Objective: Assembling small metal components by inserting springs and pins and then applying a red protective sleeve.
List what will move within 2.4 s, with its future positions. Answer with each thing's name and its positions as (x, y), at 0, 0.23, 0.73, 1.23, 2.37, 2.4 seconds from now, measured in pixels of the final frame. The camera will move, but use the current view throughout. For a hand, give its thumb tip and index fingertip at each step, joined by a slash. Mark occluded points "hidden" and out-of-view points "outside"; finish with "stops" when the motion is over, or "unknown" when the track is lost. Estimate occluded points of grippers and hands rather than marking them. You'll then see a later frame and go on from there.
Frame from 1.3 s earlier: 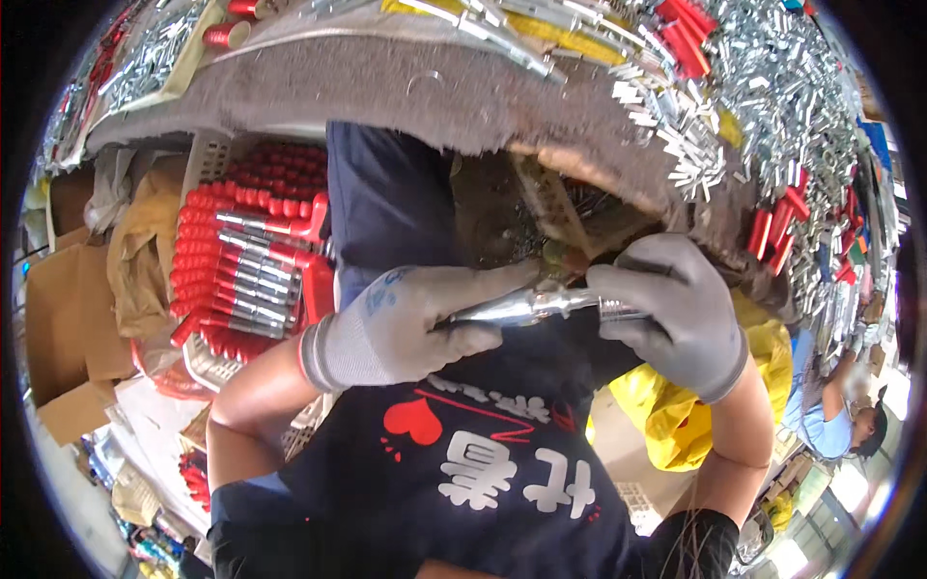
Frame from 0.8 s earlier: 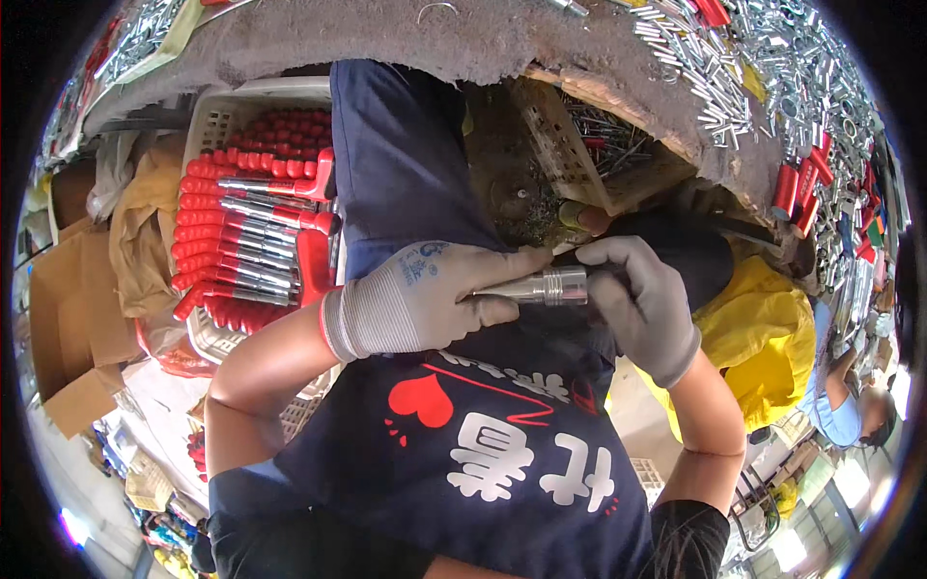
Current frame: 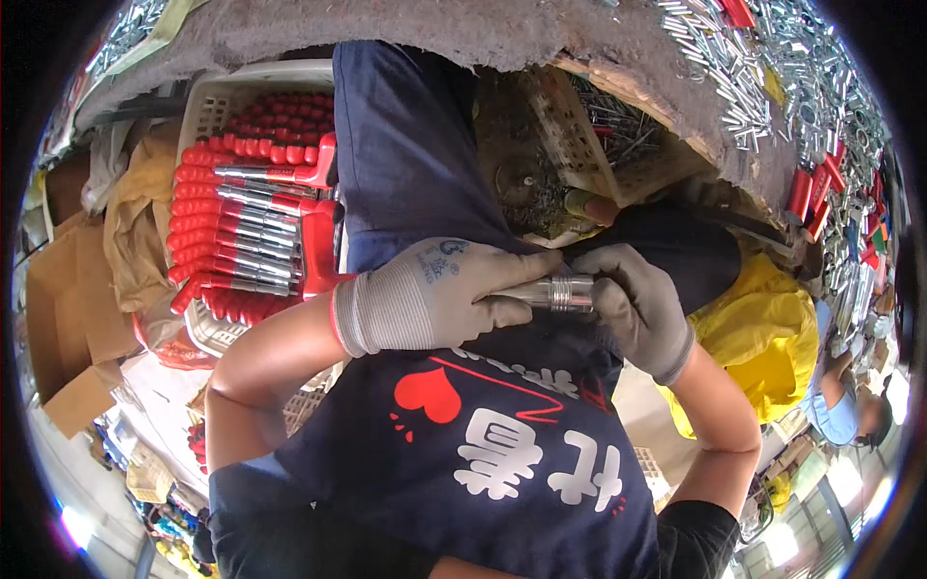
chrome tool with red handle: (516, 295) (521, 290) (465, 252) (489, 171) hidden hidden
left hand: (525, 313)/(555, 262) (530, 314)/(553, 267) (527, 281)/(570, 210) (335, 34)/(384, 33) (576, 150)/(577, 153) (574, 158)/(574, 158)
right hand: (584, 303)/(590, 267) (583, 303)/(584, 268) (590, 266)/(598, 238) (620, 308)/(616, 265) (552, 215)/(560, 192) (546, 222)/(553, 197)

